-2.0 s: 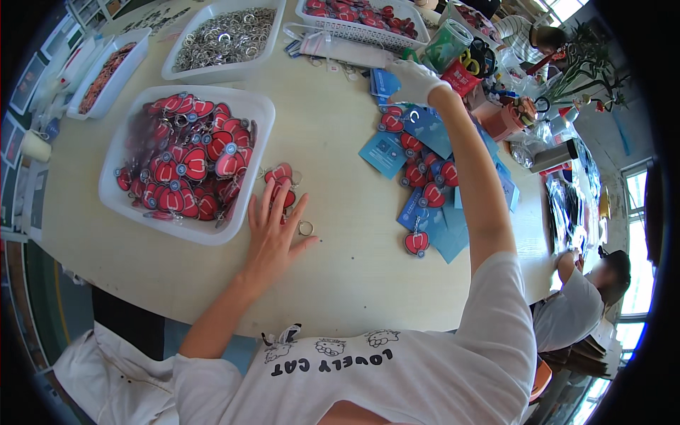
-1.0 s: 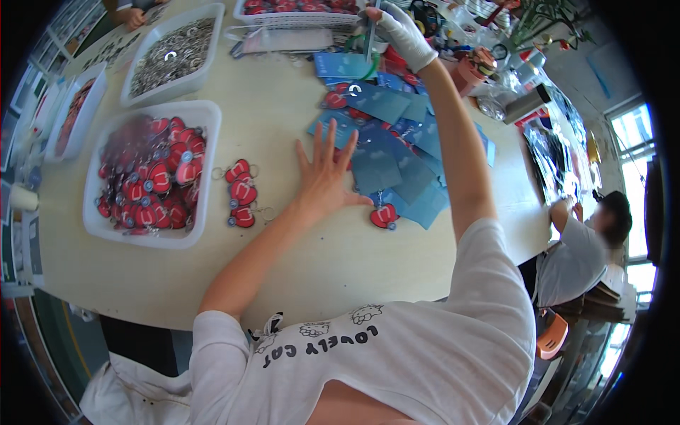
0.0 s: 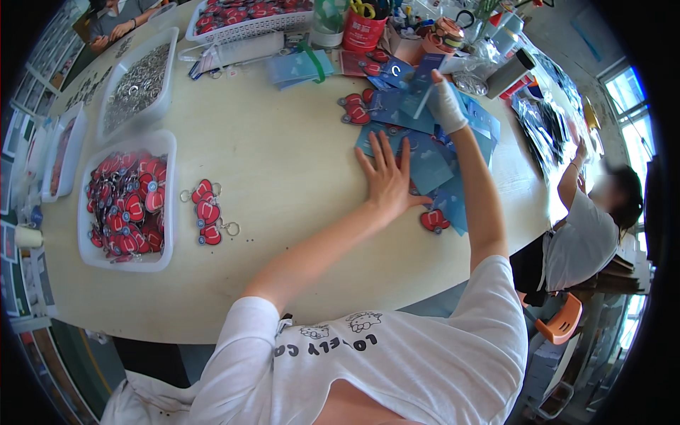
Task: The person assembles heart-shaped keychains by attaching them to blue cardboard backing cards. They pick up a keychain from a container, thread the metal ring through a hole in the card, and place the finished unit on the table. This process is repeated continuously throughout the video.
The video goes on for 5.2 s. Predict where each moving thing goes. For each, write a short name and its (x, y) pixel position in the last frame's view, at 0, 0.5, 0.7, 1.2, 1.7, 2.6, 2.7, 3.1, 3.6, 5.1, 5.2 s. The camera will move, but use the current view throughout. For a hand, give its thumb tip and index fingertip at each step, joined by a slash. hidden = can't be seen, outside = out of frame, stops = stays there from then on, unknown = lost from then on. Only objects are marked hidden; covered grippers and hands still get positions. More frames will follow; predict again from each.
pile of carded keychains: (425, 143) (439, 145) (435, 149) (437, 160) stops
loose stack of blue cards: (425, 87) (388, 74) (385, 80) (432, 89) (448, 92) (446, 97) (443, 97) (452, 89) (318, 217) (283, 259) (283, 259)
blue card bundle with green band: (301, 68) (301, 68) (301, 68) (301, 68) (301, 68) (301, 68) (301, 68) (301, 68) (310, 66) (300, 88) (300, 88)
clear plastic bag: (354, 64) (354, 64) (354, 64) (382, 79) (388, 77) (294, 26) (275, 7) (270, 45) (236, 54) hidden hidden
red heart keychain: hidden hidden hidden hidden hidden hidden hidden hidden hidden (227, 195) (254, 178)
left hand: (430, 205)/(408, 140) (399, 209)/(398, 133) (403, 215)/(406, 141) (368, 98)/(380, 66) (356, 78)/(377, 63) (253, 29)/(261, 14) (238, 27)/(241, 12) (232, 58)/(242, 40) (278, 90)/(292, 55) (257, 245)/(231, 216) (275, 263)/(246, 239)
right hand: (439, 71)/(418, 72) (370, 77)/(387, 63) (377, 90)/(400, 76) (432, 75)/(424, 78) (445, 79)/(439, 79) (451, 82)/(437, 85) (448, 83)/(440, 83) (453, 75)/(444, 72) (312, 227)/(348, 190) (253, 166)/(254, 159) (260, 167)/(261, 156)

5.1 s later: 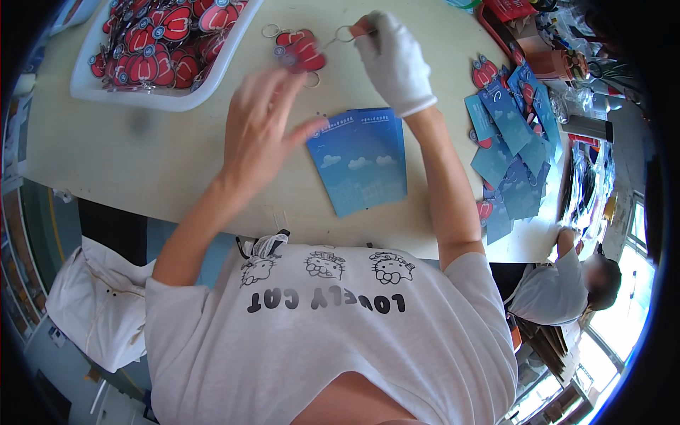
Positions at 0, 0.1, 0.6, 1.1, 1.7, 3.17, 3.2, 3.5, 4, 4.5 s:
red heart keychain: (306, 53) (363, 49) (411, 145) (375, 170) (381, 175) (393, 166) (395, 163) hidden hidden hidden
red heart keychain: (277, 85) (277, 85) (277, 85) (277, 85) (277, 85) (277, 85) (277, 85) (277, 85) (277, 83) (425, 101)
blue backing card: hidden (357, 163) (357, 170) (354, 169) (355, 174) (397, 134) (401, 134) (512, 132) hidden hidden
blue backing card: hidden hidden hidden hidden hidden hidden hidden (373, 155) (368, 158) (344, 124)
left hand: (320, 125)/(309, 77) (331, 155)/(313, 113) (335, 169)/(313, 121) (336, 166)/(318, 137) (340, 167)/(341, 144) (399, 129)/(390, 99) (399, 131)/(390, 98) (355, 158)/(335, 110) (350, 141)/(330, 115) (327, 107)/(325, 103)
right hand: (360, 37)/(364, 30) (381, 42)/(384, 31) (416, 130)/(410, 127) (379, 158)/(382, 152) (380, 153)/(385, 149) (417, 140)/(429, 109) (425, 139)/(435, 110) (532, 121)/(549, 120) (330, 87)/(324, 77) (436, 99)/(440, 84)

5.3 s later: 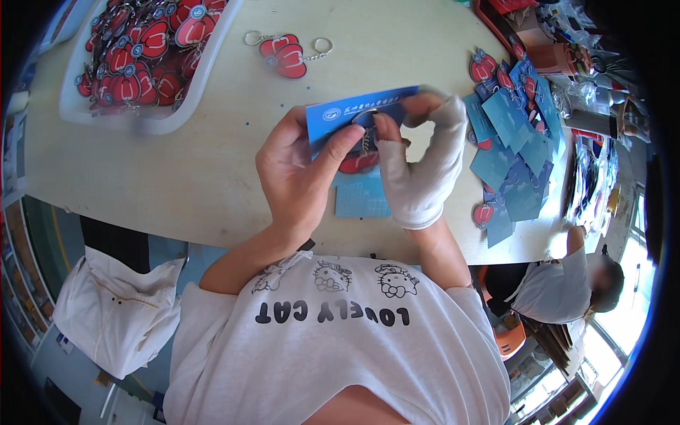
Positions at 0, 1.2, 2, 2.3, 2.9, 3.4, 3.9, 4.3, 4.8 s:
red heart keychain: (359, 159) (394, 168) (364, 192) (369, 195) hidden hidden hidden hidden hidden
red heart keychain: (290, 61) (290, 61) (290, 61) (290, 61) (286, 61) (356, 129) (351, 167) (327, 183) (331, 196)
blue backing card: (359, 130) (386, 145) (372, 154) (382, 153) (486, 128) stops
blue backing card: hidden hidden hidden hidden (332, 176) (295, 113) (355, 126) (351, 135) (353, 146)
left hand: (354, 128)/(340, 115) (360, 146)/(346, 112) (362, 131)/(353, 98) (384, 150)/(366, 99) (331, 161)/(314, 140) (298, 105)/(280, 104) (347, 124)/(345, 104) (341, 118)/(326, 82) (354, 128)/(341, 76)
right hand: (376, 118)/(413, 108) (434, 125)/(451, 93) (401, 137)/(402, 89) (419, 138)/(425, 87) (338, 45)/(342, 34) (385, 96)/(378, 87) (381, 103)/(396, 85) (368, 111)/(364, 94) (385, 137)/(378, 86)

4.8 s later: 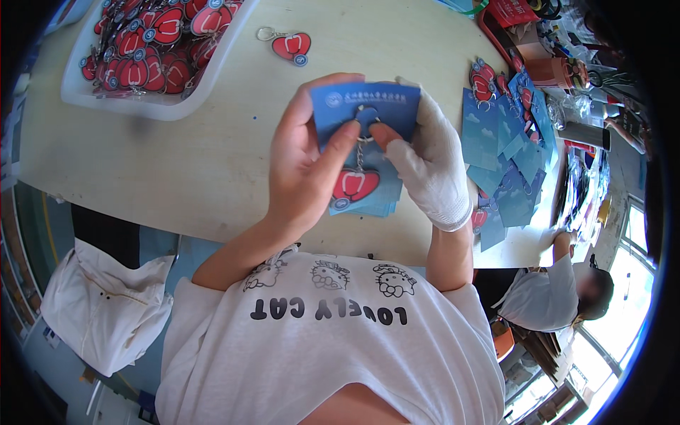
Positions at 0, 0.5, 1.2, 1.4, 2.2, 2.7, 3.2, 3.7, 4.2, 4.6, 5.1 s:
white tub of heart keychains: (152, 49) (152, 49) (152, 49) (152, 49) (152, 49) (152, 49) (152, 49) (152, 49) (152, 49) (152, 49) (135, 23)
pile of carded keychains: (508, 151) (508, 151) (508, 151) (508, 151) (508, 151) (508, 151) (508, 151) (508, 151) (522, 141) (523, 149) (523, 149)
loose stack of blue cards: (372, 208) (372, 208) (372, 208) (372, 208) (372, 208) (372, 208) (372, 208) (372, 208) (366, 162) (358, 171) (358, 171)
red heart keychain: (291, 46) (291, 46) (294, 56) (292, 63) (368, 120) (342, 149) (345, 165) hidden hidden hidden hidden
blue backing card: (363, 143) (414, 122) (476, 98) stops
blue backing card: hidden (370, 167) (321, 167) (297, 154) (333, 94) (330, 101) (341, 120) hidden hidden hidden hidden
left hand: (366, 127)/(354, 77) (366, 165)/(355, 111) (304, 139)/(305, 126) (268, 133)/(269, 123) (329, 91)/(312, 70) (325, 92)/(303, 65) (345, 103)/(318, 60) (378, 198)/(389, 135) (377, 230)/(399, 189) (102, 86)/(90, 93) (99, 72)/(54, 75)
right hand: (392, 138)/(387, 89) (467, 64)/(484, 37) (274, 40)/(280, 32) (269, 45)/(276, 36) (362, 82)/(360, 75) (364, 94)/(383, 37) (369, 111)/(385, 55) (533, 126)/(550, 116) (465, 122)/(461, 95) (356, 27)/outside outside

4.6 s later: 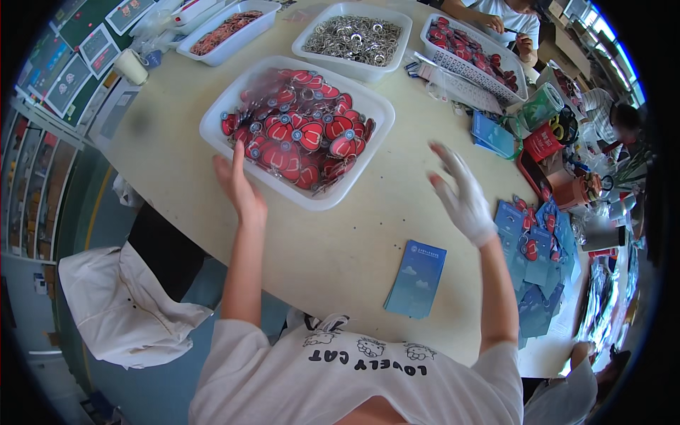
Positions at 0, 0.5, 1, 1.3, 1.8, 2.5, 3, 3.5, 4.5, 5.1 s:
white tub of heart keychains: (297, 130) (288, 119) (278, 92) (271, 93) (265, 109) (278, 120) (287, 123) stops
heap of red heart keychains: hidden hidden (343, 100) (374, 125) (405, 142) (411, 195) (417, 197) (436, 186) stops
red heart keychain: hidden hidden hidden hidden hidden hidden hidden hidden (446, 250) (442, 268)
blue backing card: hidden hidden hidden hidden hidden hidden hidden (418, 280) (427, 235) (449, 250)
left hand: (244, 150)/(224, 146) (260, 143)/(214, 113) (259, 126)/(210, 93) (255, 121)/(216, 89) (220, 131)/(197, 115) (215, 129)/(212, 126) (388, 246)/(402, 209) (404, 250)/(418, 212) (422, 218)/(415, 211) (445, 241)/(445, 230)
right hand: (432, 178)/(439, 148) (385, 110)/(392, 105) (336, 112)/(352, 72) (391, 146)/(400, 112) (405, 105)/(410, 86) (420, 160)/(417, 134) (410, 156)/(406, 135) (464, 215)/(471, 198) (463, 264)/(465, 255) (461, 248)/(466, 237)

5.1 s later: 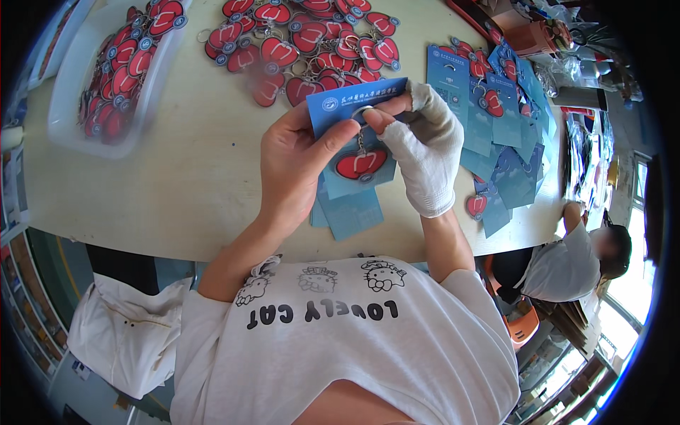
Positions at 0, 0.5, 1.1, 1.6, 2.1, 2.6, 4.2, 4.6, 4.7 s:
red heart keychain: (360, 164) (354, 178) hidden hidden hidden hidden hidden hidden hidden
red heart keychain: hidden hidden hidden (350, 108) (350, 175) (364, 175) (449, 129) (453, 100) (453, 100)
blue backing card: hidden hidden (347, 181) (317, 160) (339, 156) (352, 149) (472, 141) (466, 143) (466, 143)
left hand: (349, 123)/(347, 104) (345, 121)/(342, 96) (332, 185)/(312, 136) (304, 146)/(292, 141) (330, 133)/(327, 125) (352, 150)/(351, 130) (330, 169)/(301, 128) (331, 166)/(312, 148) (297, 143)/(293, 134)
right hand: (383, 123)/(386, 106) (382, 128)/(393, 70) (419, 118)/(425, 99) (396, 138)/(394, 128) (372, 151)/(367, 136) (374, 140)/(381, 119) (484, 119)/(504, 96) (341, 78)/(343, 68) (364, 86)/(361, 73)

